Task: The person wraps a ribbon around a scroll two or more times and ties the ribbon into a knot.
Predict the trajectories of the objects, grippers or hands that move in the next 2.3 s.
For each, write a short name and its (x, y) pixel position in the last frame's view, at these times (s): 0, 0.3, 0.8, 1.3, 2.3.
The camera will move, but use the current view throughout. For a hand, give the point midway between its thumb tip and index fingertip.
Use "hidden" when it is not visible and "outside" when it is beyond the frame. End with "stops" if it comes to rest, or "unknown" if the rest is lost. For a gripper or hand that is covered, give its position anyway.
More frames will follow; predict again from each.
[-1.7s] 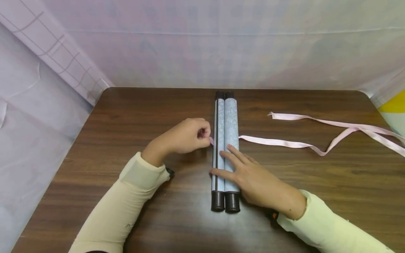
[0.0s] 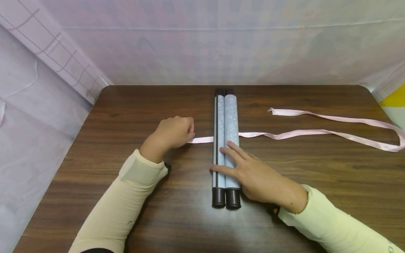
pink satin ribbon: (323, 131) (322, 131) (320, 131) (318, 131) (314, 137)
left hand: (191, 133) (200, 136) (202, 142) (209, 140) (210, 125)

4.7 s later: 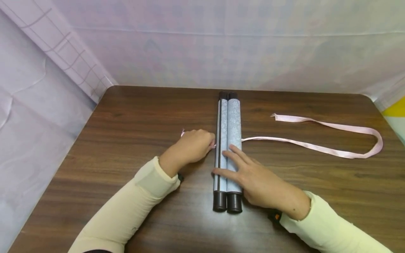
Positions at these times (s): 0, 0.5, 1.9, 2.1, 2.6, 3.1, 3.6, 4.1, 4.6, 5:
pink satin ribbon: (310, 146) (305, 150) (274, 157) (272, 157) (269, 156) (268, 155) (268, 155) (258, 151) (251, 151) (251, 151)
left hand: (211, 147) (212, 143) (196, 116) (189, 118) (193, 121) (210, 144) (210, 144) (205, 136) (197, 127) (197, 128)

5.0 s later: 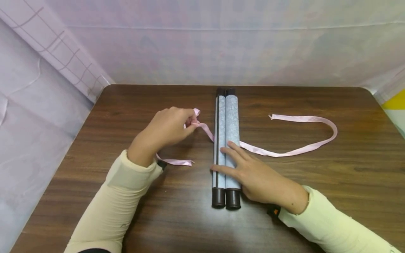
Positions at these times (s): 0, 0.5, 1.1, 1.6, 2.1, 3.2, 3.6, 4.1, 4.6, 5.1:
pink satin ribbon: (248, 148) (248, 147) (245, 146) (247, 146) (246, 145) (226, 149) (227, 149) (229, 141) stops
left hand: (194, 126) (190, 129) (191, 137) (186, 139) (196, 134) (223, 147) (223, 148) (223, 144) (226, 142) (227, 145)

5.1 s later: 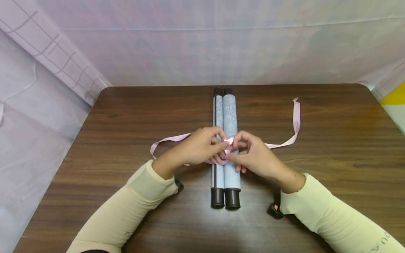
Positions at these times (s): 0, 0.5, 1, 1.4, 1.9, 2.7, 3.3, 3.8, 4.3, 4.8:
left hand: (226, 145) (226, 141) (227, 140) (223, 143) (213, 135) (182, 129) (160, 128) (154, 131) (182, 130) (215, 133)
right hand: (228, 152) (236, 148) (252, 150) (256, 149) (250, 136) (280, 120) (291, 127) (293, 126) (272, 128) (235, 138)

